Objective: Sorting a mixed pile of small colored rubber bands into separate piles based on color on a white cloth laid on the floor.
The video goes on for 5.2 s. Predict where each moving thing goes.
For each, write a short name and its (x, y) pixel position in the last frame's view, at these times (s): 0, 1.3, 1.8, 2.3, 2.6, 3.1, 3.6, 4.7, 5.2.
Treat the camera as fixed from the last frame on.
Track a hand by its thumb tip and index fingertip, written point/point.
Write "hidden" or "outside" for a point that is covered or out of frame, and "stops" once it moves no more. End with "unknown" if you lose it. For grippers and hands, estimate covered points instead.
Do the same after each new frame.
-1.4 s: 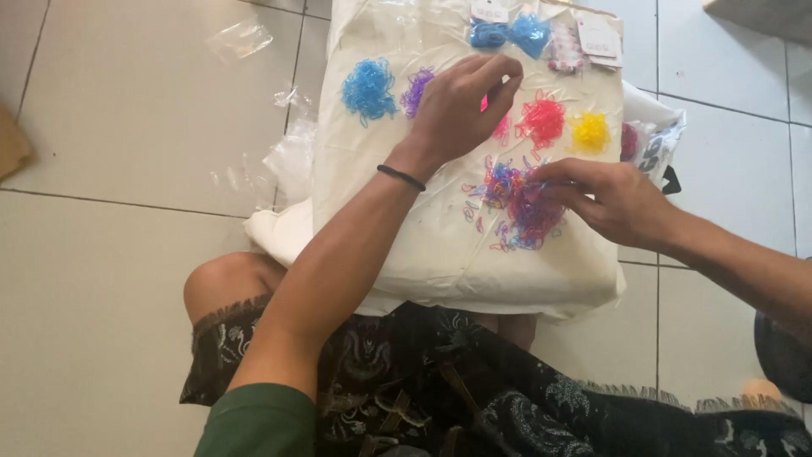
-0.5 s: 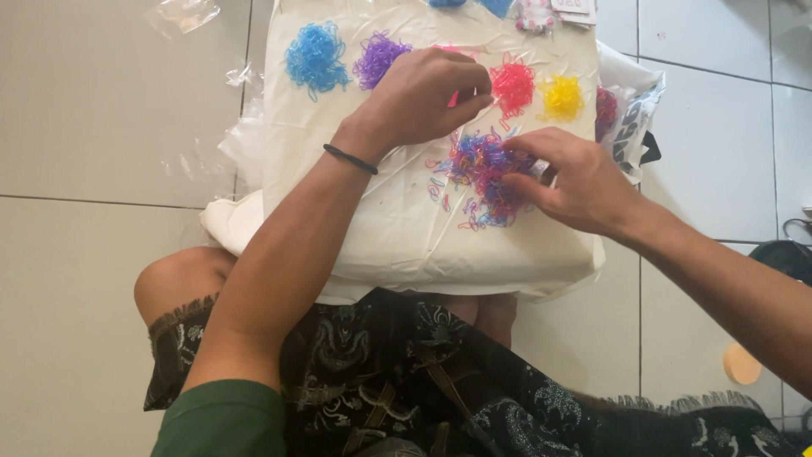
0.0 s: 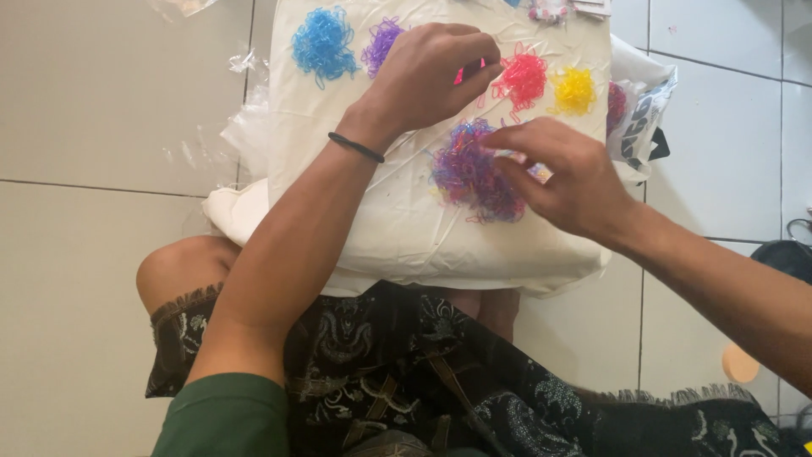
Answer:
left hand: (493, 69)/(486, 68) (493, 75)/(484, 74) (491, 72)/(482, 74) (489, 74)/(483, 73) (491, 74)/(480, 75) (489, 76)/(483, 74) (489, 75)/(479, 75) (486, 47)/(482, 50) (487, 49)/(483, 52)
right hand: (502, 168)/(485, 144) (527, 204)/(515, 181) (543, 191)/(542, 188) (542, 193)/(534, 180) (522, 201)/(518, 190) (532, 182)/(517, 170) (519, 194)/(518, 183) (519, 119)/(527, 119) (524, 95)/(534, 93)

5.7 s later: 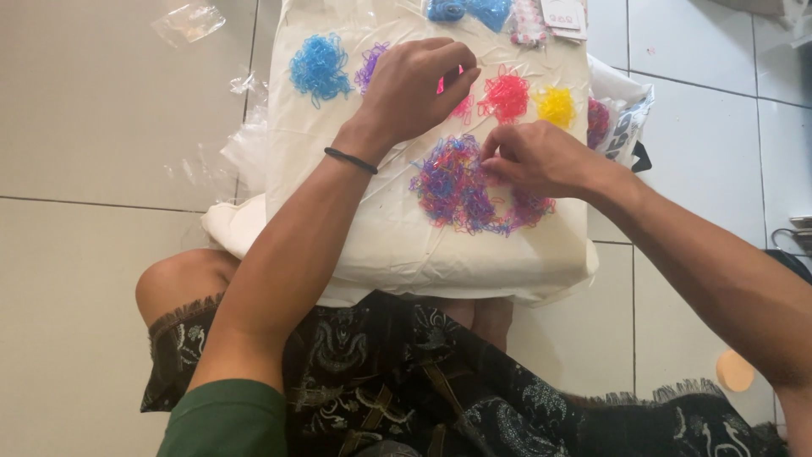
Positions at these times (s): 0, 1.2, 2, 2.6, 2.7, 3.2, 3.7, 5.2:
left hand: (470, 70)/(467, 73) (468, 69)/(464, 73) (498, 124)/(487, 122) (495, 104)/(491, 109) (490, 95)/(486, 98) (400, 50)/(396, 59) (421, 36)/(422, 33) (498, 122)/(494, 119)
right hand: (491, 168)/(491, 163) (476, 140)/(476, 134) (498, 126)/(509, 126) (507, 116)/(513, 99) (508, 117)/(513, 99) (504, 130)/(507, 123) (505, 155)/(503, 149) (514, 121)/(507, 116)

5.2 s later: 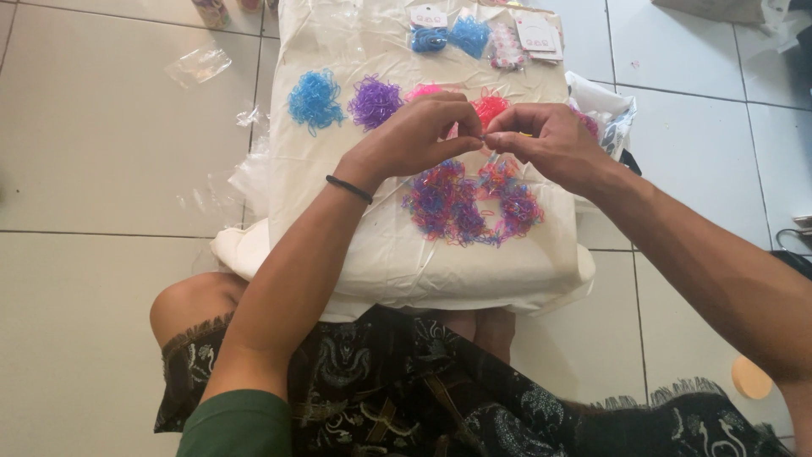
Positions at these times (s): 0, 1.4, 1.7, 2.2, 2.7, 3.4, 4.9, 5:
left hand: (476, 145)/(473, 141) (472, 131)/(469, 127) (468, 131)/(464, 129) (472, 134)/(474, 132) (479, 135)/(482, 129) (468, 112)/(467, 106) (482, 143)/(490, 134) (484, 141)/(490, 130)
right hand: (491, 143)/(486, 138) (490, 149)/(492, 147) (502, 157)/(502, 153) (496, 141)/(495, 140) (491, 132)/(490, 129) (490, 178)/(486, 174) (498, 147)/(494, 143) (498, 142)/(495, 137)

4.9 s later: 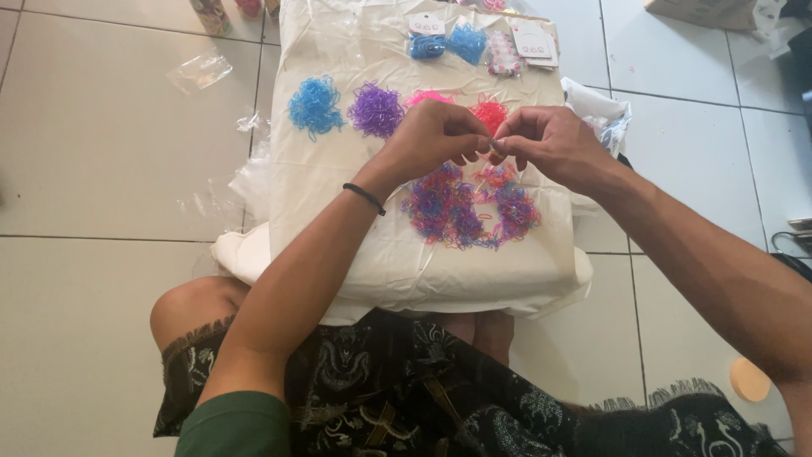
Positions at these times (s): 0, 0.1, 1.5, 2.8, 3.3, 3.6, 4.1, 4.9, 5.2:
mixed pile of colored rubber bands: (469, 206) (469, 206) (469, 206) (469, 206) (469, 206) (469, 206) (491, 192) (623, 210) (715, 232)
left hand: (480, 145)/(488, 136) (482, 143)/(489, 133) (483, 126)/(484, 113) (331, 78)/(329, 74) (446, 187)/(448, 151) (517, 220)/(521, 177) (533, 217)/(539, 202) (535, 178)/(535, 171) (548, 190)/(553, 179)
right hand: (496, 149)/(493, 145) (496, 144)/(494, 140) (493, 175)/(492, 168) (513, 170)/(505, 171) (523, 182)/(528, 153) (595, 170)/(556, 158) (605, 167)/(564, 158) (564, 181)/(561, 168) (553, 195)/(551, 181)

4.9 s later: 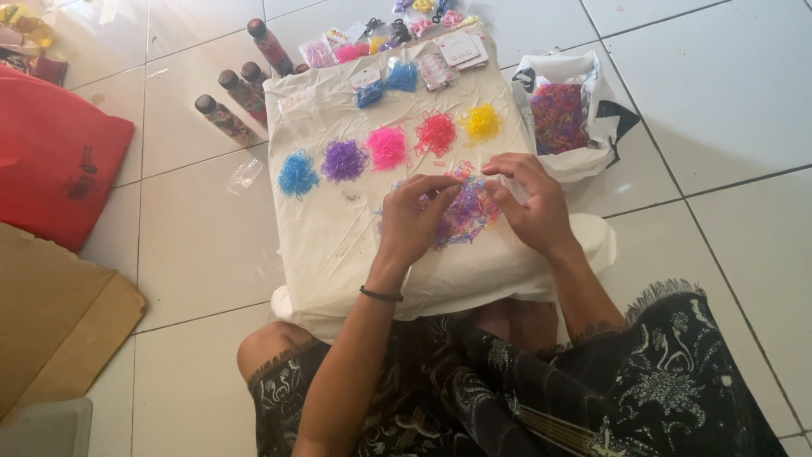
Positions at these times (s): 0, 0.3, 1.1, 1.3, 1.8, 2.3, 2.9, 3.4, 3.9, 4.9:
mixed pile of colored rubber bands: (457, 211) (429, 222) stops
left hand: (459, 190)/(460, 184) (471, 197)/(472, 186) (467, 200)/(469, 190) (466, 198)/(466, 190) (475, 197)/(478, 184) (464, 180)/(464, 178) (286, 182)/(291, 180) (291, 183)/(295, 173) (398, 192)/(398, 184) (397, 189)/(398, 183)
right hand: (486, 183)/(484, 172) (477, 199)/(473, 188) (485, 192)/(483, 190) (481, 194)/(481, 189) (480, 193)/(475, 193) (493, 183)/(476, 182) (488, 182)/(476, 176) (491, 182)/(480, 177) stops

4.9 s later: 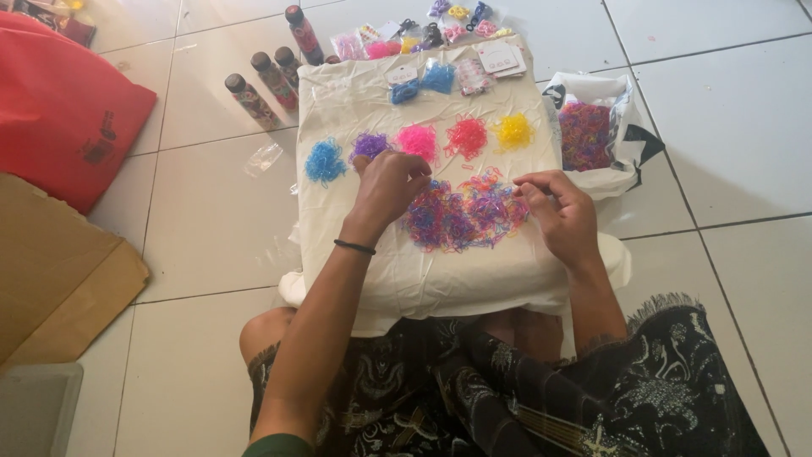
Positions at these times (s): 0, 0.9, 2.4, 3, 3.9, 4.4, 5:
left hand: (427, 181)/(429, 175) (428, 170)/(427, 166) (461, 181)/(463, 181) (321, 152)/(318, 150) (324, 174)/(315, 169) (310, 156)/(309, 156) (410, 141)/(408, 137)
right hand: (524, 186)/(514, 181) (523, 186)/(516, 181) (513, 200)/(510, 199) stops

